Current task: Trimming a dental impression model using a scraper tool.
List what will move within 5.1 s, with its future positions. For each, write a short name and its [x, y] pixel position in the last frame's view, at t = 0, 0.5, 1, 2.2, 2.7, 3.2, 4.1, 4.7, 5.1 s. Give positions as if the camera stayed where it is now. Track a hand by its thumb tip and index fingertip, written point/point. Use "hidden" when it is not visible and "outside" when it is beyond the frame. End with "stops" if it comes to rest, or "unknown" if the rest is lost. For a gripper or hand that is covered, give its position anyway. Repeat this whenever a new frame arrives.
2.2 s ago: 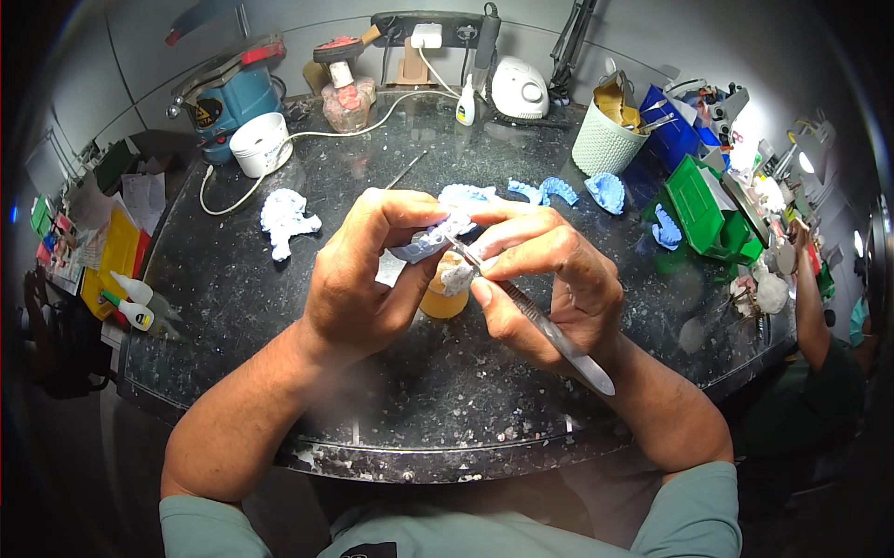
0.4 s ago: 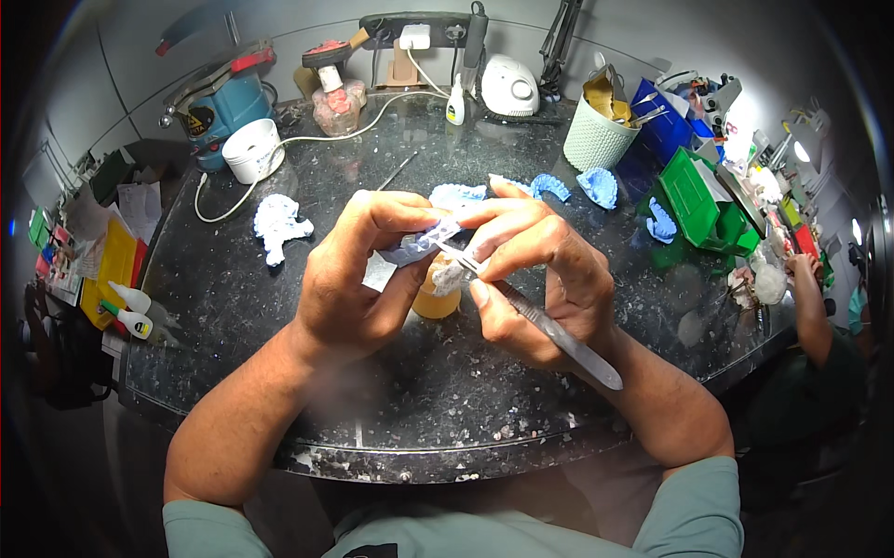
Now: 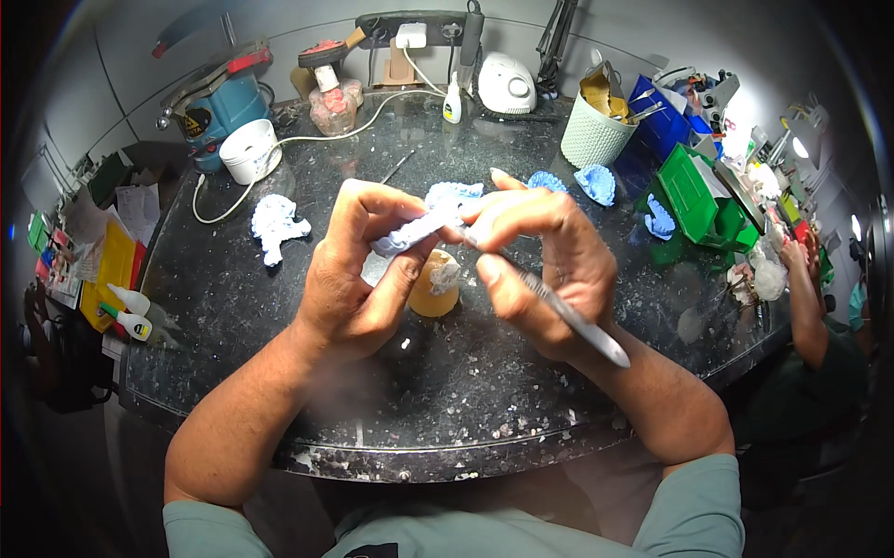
pale blue dental arch model: [416, 230] [395, 218] [393, 218] [399, 227] hidden hidden hidden [398, 227] [398, 227]
metal scraper tool: [546, 296] [551, 221] [537, 236] [532, 226] stops
left hand: [418, 251]/[416, 212] [407, 232]/[396, 192] [433, 257]/[418, 206] [440, 272]/[426, 222] unknown
right hand: [483, 268]/[492, 238] [493, 206]/[477, 239] [474, 230]/[460, 236] [476, 218]/[460, 233] [478, 216]/[461, 230] [482, 213]/[463, 228] [479, 221]/[459, 238] [480, 219]/[464, 248] [479, 220]/[464, 247]

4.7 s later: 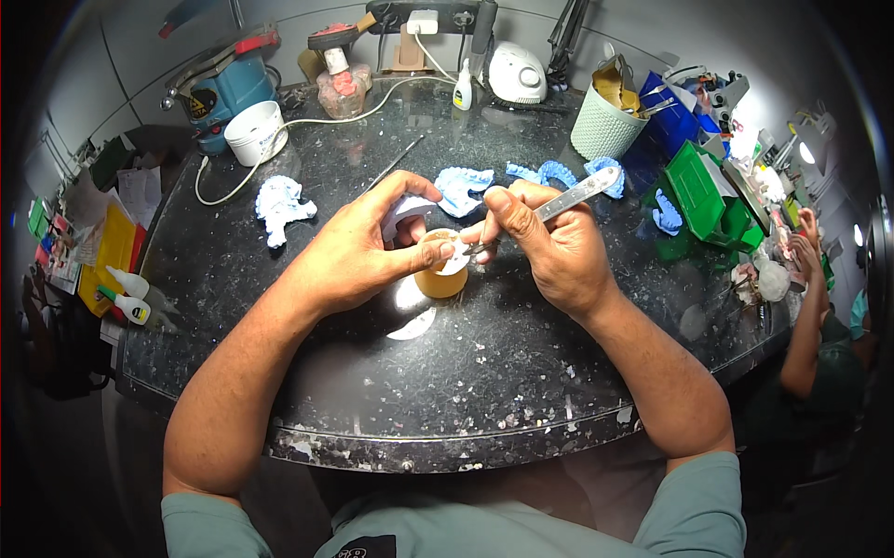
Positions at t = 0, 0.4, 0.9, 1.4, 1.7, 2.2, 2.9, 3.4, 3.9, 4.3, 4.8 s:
pale blue dental arch model: [407, 211] [407, 210] [407, 211] [408, 210] [408, 206] [441, 200] [443, 208] stops
metal scraper tool: [543, 212] [543, 213] [542, 211] [542, 212] [557, 202] [577, 258] [546, 287] [539, 287] [542, 291] [542, 287] [557, 291]
left hand: [451, 257]/[436, 204] [452, 258]/[438, 205] [451, 257]/[438, 205] [452, 256]/[436, 205] [450, 253]/[433, 197] [424, 215]/[428, 168] [432, 227]/[436, 182] [427, 228]/[437, 184] [434, 226]/[442, 183] [435, 226]/[443, 183] [441, 231]/[436, 187]
right hand: [493, 203]/[474, 233] [492, 205]/[474, 232] [491, 202]/[476, 232] [490, 202]/[475, 232] [512, 186]/[489, 212] [507, 249]/[513, 201] [494, 266]/[518, 238] [494, 269]/[516, 243] [503, 268]/[523, 252] [501, 262]/[516, 242] [511, 260]/[526, 243]

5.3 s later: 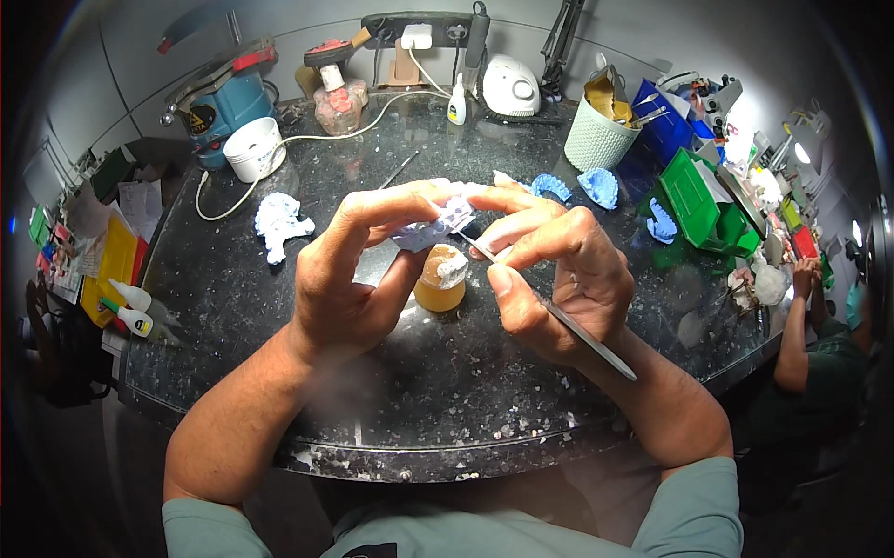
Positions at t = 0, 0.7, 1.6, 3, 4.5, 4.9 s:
pale blue dental arch model: [432, 227] [432, 231] [432, 232] [434, 229] [449, 230] [452, 224]
metal scraper tool: [548, 306] [547, 304] [541, 303] [551, 304] [557, 250] [571, 224]
left hand: [423, 245]/[432, 205] [432, 247]/[425, 210] [432, 249]/[422, 210] [425, 242]/[431, 207] [410, 243]/[435, 236] [456, 253]/[432, 155]
right hand: [502, 275]/[509, 261] [506, 275]/[519, 260] [500, 273]/[511, 259] [506, 273]/[517, 261] [492, 223]/[473, 213] [506, 203]/[483, 196]

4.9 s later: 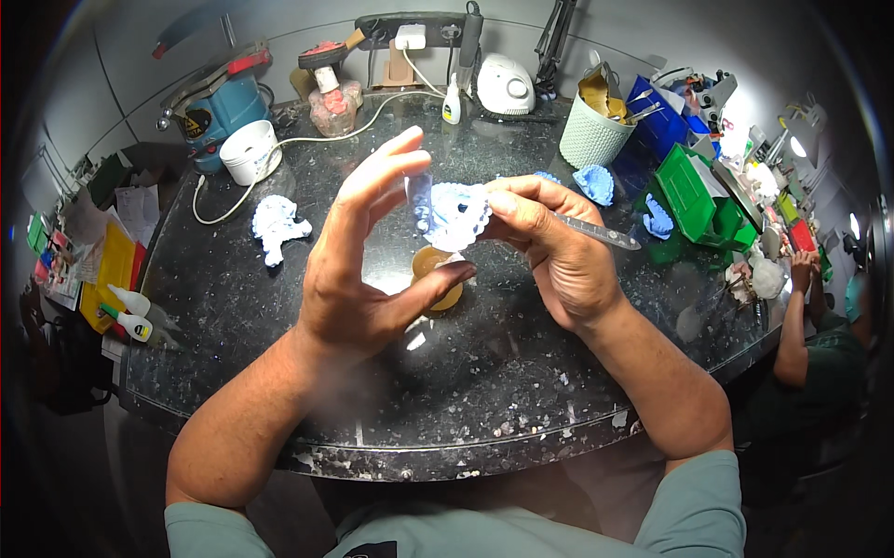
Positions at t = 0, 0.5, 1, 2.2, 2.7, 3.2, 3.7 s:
pale blue dental arch model: [447, 223] [442, 231] [438, 225] [442, 227] [444, 228] [443, 228] [444, 241]
metal scraper tool: [566, 220] [554, 228] [544, 235] [540, 241] [544, 244] [542, 243] [554, 259]
left hand: [451, 251]/[425, 155] [459, 266]/[423, 177] [450, 256]/[415, 169] [455, 260]/[422, 165] [457, 264]/[425, 168] [457, 264]/[425, 166] [454, 278]/[440, 173]
right hand: [500, 201]/[478, 194] [492, 213]/[478, 186] [484, 219]/[478, 186] [483, 223]/[484, 191] [486, 224]/[487, 188] [484, 225]/[486, 190] [509, 227]/[499, 190]

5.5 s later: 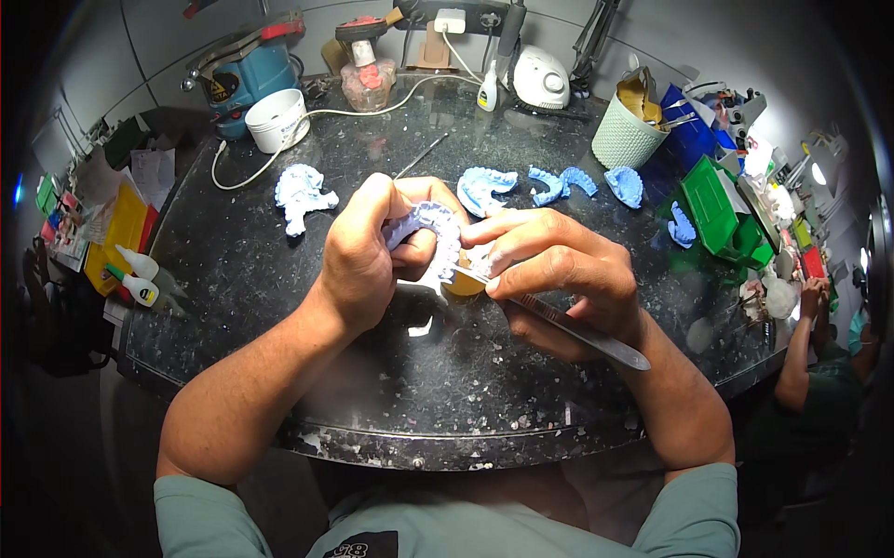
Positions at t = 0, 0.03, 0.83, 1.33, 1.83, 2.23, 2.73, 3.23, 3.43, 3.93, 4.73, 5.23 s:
pale blue dental arch model: [432, 234] [432, 234] [432, 233] [431, 232] [433, 232] [432, 232] [431, 231] [441, 224] [447, 224] [451, 228] [455, 235] [456, 235]
metal scraper tool: [550, 317] [551, 316] [554, 316] [554, 312] [559, 314] [556, 312] [555, 310] [560, 305] stops
left hand: [397, 177]/[450, 234] [397, 177]/[450, 233] [394, 176]/[454, 231] [397, 181]/[451, 229] [396, 174]/[455, 230] [397, 180]/[453, 231] [394, 174]/[455, 227] [410, 182]/[456, 226] [421, 187]/[460, 222] [428, 203]/[462, 223] [435, 215]/[467, 229] [436, 214]/[467, 228]
right hand: [501, 309]/[500, 293] [502, 308]/[500, 293] [505, 304]/[507, 289] [507, 303]/[510, 287] [507, 306]/[510, 289] [504, 304]/[509, 288] [509, 300]/[502, 287] [509, 290]/[511, 280] [512, 284]/[515, 270] [511, 287]/[509, 278] [510, 289]/[510, 277] [513, 295]/[506, 281]

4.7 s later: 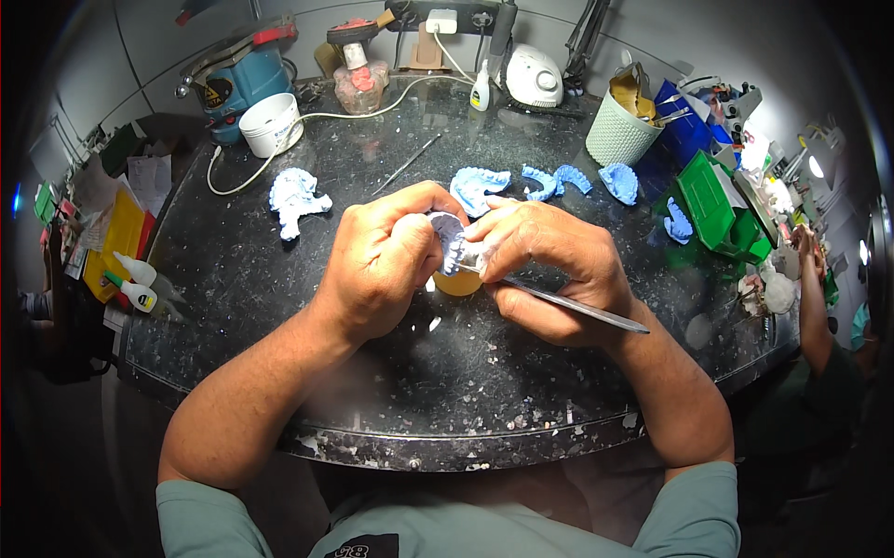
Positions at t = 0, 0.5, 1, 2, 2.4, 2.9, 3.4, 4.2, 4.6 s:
pale blue dental arch model: [447, 236] [448, 236] [446, 235] [448, 235] [447, 232] [445, 231] [443, 232] [434, 228] [435, 211]
metal scraper tool: [553, 299] [553, 299] [555, 299] [551, 301] [549, 299] [548, 305] [542, 309] [546, 306] [564, 275]
left hand: [426, 216]/[460, 229] [426, 215]/[460, 229] [425, 213]/[458, 226] [426, 214]/[458, 226] [425, 213]/[457, 224] [420, 211]/[455, 224] [418, 212]/[452, 227] [409, 196]/[445, 226] [415, 179]/[446, 196]
right hand: [504, 289]/[503, 277] [506, 295]/[498, 281] [507, 297]/[499, 280] [503, 289]/[496, 279] [502, 288]/[493, 277] [498, 302]/[495, 282] [493, 308]/[488, 286] [492, 305]/[494, 283] [512, 248]/[503, 225]

